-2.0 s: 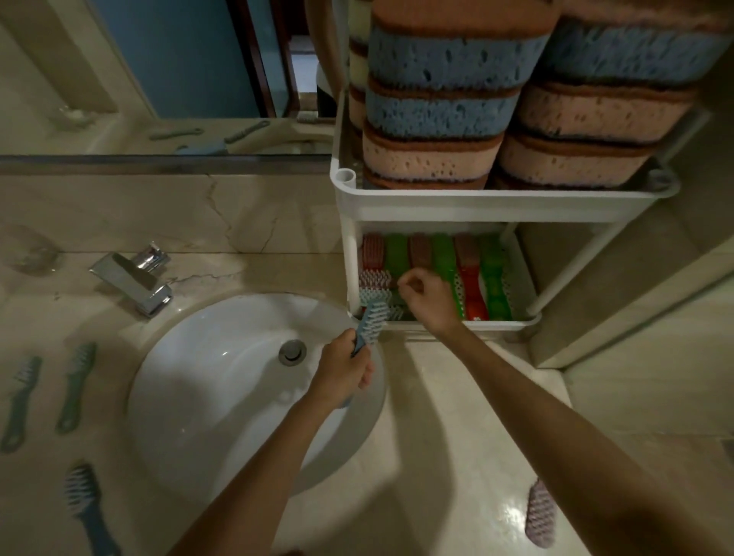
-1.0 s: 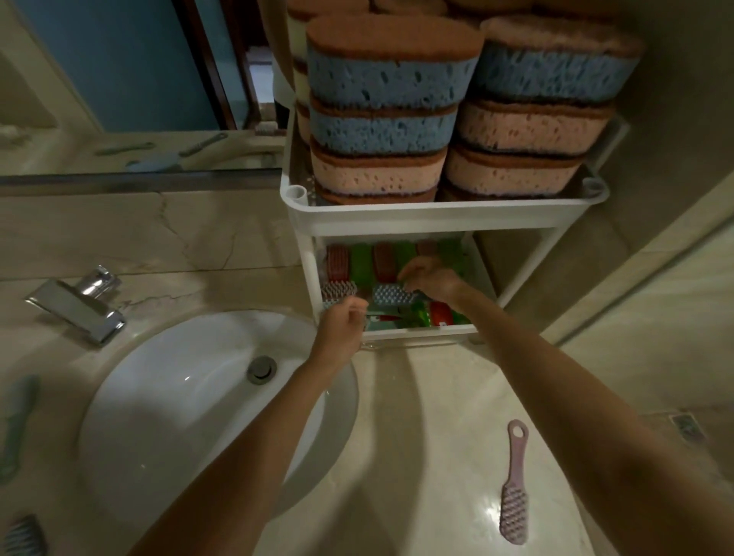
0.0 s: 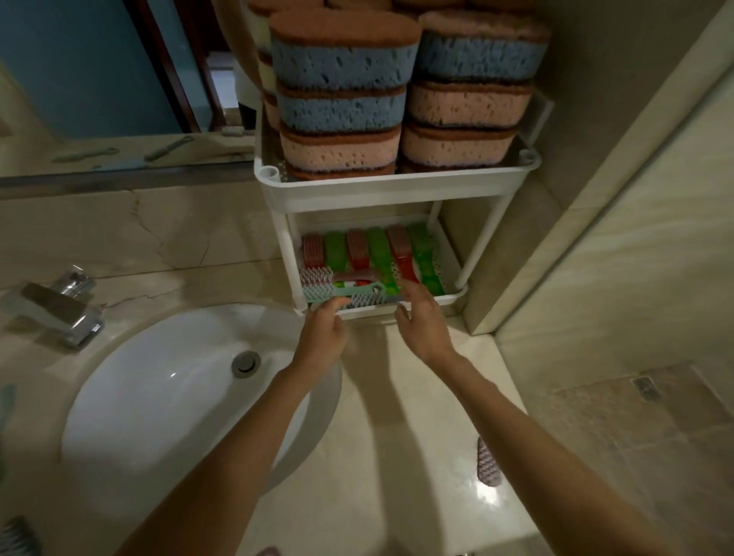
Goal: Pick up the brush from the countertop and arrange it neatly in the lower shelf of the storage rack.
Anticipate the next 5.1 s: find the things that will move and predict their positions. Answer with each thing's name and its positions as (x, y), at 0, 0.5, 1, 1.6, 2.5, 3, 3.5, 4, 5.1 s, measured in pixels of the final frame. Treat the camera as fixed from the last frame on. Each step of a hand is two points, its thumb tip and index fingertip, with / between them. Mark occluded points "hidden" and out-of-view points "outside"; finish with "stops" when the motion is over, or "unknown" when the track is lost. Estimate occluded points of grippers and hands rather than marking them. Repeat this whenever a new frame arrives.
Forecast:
pink scrub brush: (486, 449) (477, 431) (390, 431) (260, 462) (385, 289) (377, 278) (378, 283) (373, 283) (384, 259)
pink scrub brush: hidden outside outside outside (322, 331) (334, 311) (334, 307) (336, 305) (374, 282)
left hand: (332, 314)/(346, 297) (381, 366)/(399, 352) (319, 387)/(328, 380) outside/(215, 551) (325, 330)/(328, 316) (320, 323)/(335, 298) (318, 321)/(332, 300) (322, 318)/(338, 299) (338, 289)/(334, 262)
right hand: (400, 308)/(398, 282) (476, 422)/(487, 413) (383, 416)/(382, 423) (248, 448)/(256, 457) (412, 291)/(414, 288) (397, 271)/(397, 264) (384, 288)/(384, 288) (384, 281)/(369, 276) (421, 250)/(418, 251)

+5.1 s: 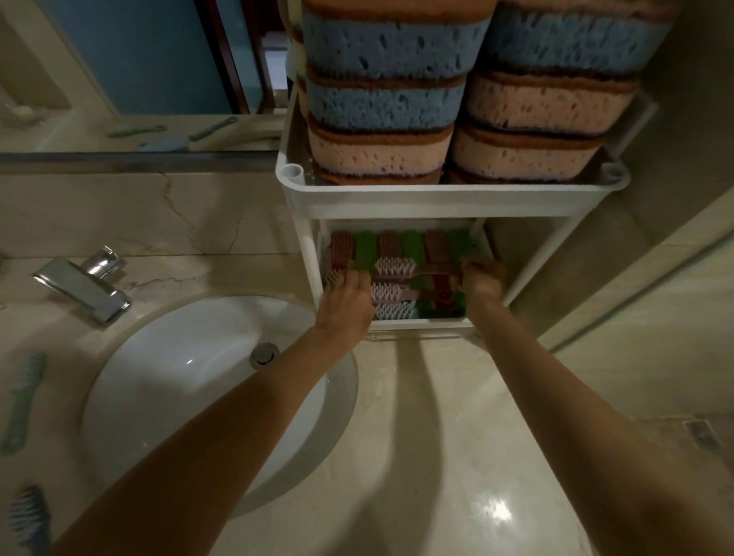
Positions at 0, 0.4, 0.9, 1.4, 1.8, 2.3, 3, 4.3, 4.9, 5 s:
pink scrub brush: (419, 268) (407, 276) (406, 278) (397, 275) stops
dark blue scrub brush: (36, 533) (36, 533) (36, 533) (36, 533) (36, 533) (30, 533) (81, 464) (435, 272) (440, 275) (442, 276)
green scrub brush: outside outside outside outside outside outside outside (359, 291) (371, 293) (368, 293)
left hand: (364, 297)/(363, 267) (369, 301)/(371, 274) (359, 304)/(373, 268) (224, 380)/(234, 363) outside/(23, 491) outside outside (361, 296)/(354, 291) (378, 296)/(380, 297) (377, 297)/(378, 298)
right hand: (462, 263)/(458, 264) (443, 265)/(435, 267) (447, 276)/(447, 270) (333, 352)/(330, 344) (76, 503)/(94, 482) (10, 546)/(37, 500) (58, 476)/(84, 456) (440, 282)/(439, 265) (446, 275)/(444, 266) (446, 276)/(446, 270)

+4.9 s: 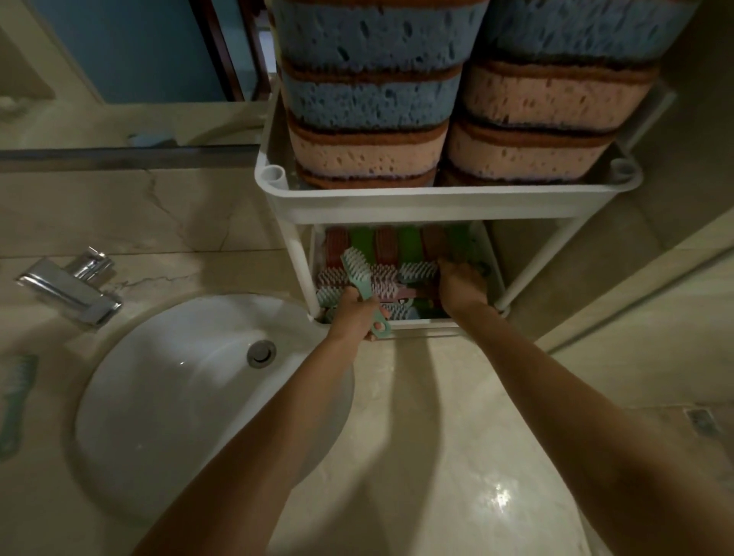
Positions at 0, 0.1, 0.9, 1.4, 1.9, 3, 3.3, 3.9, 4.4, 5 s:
green scrub brush: (366, 292) (363, 293) (436, 267) (437, 290) stops
green scrub brush: outside outside outside outside outside outside outside outside outside (184, 387)
green scrub brush: (15, 404) (15, 404) (15, 404) (15, 404) (15, 404) (15, 404) (15, 404) (10, 399) (48, 417) (215, 389)
left hand: (372, 296)/(374, 298) (372, 298)/(372, 299) (392, 297)/(401, 296) (393, 314)/(386, 287) (392, 314)/(384, 287) (170, 414)/(179, 399) outside/(10, 470) outside outside (185, 441)/(194, 405)
right hand: (443, 273)/(442, 263) (444, 274)/(443, 267) (413, 266)/(427, 240) (440, 295)/(426, 268) (439, 291)/(429, 267) (230, 393)/(226, 382) (61, 467)/(73, 445) outside/(15, 404) (61, 424)/(72, 401) (227, 377)/(231, 354)

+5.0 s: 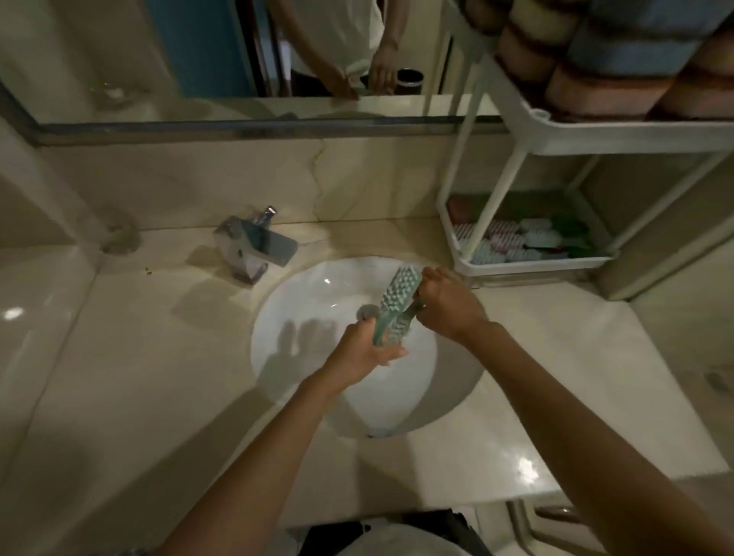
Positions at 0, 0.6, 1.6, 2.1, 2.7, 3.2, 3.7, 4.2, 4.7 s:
green scrub brush: (390, 310) (534, 261) (525, 233) (536, 233) (556, 239) (589, 209) (583, 218) stops
green scrub brush: (412, 312) (571, 258) (564, 223) (575, 220) stops
left hand: (407, 347)/(400, 324) (565, 284)/(560, 274) (539, 240)/(543, 248) (543, 238)/(543, 249) (567, 242)/(567, 243) (538, 237)/(522, 226) (546, 248)/(546, 230) (549, 260)/(570, 236) (558, 255)/(575, 231)
right hand: (420, 302)/(415, 286) (565, 269)/(569, 263) (571, 229)/(566, 226) (584, 234)/(578, 219) (574, 254)/(578, 236) (585, 224)/(606, 210) (585, 232)/(594, 215) (590, 247)/(586, 232) (594, 245)/(585, 239)

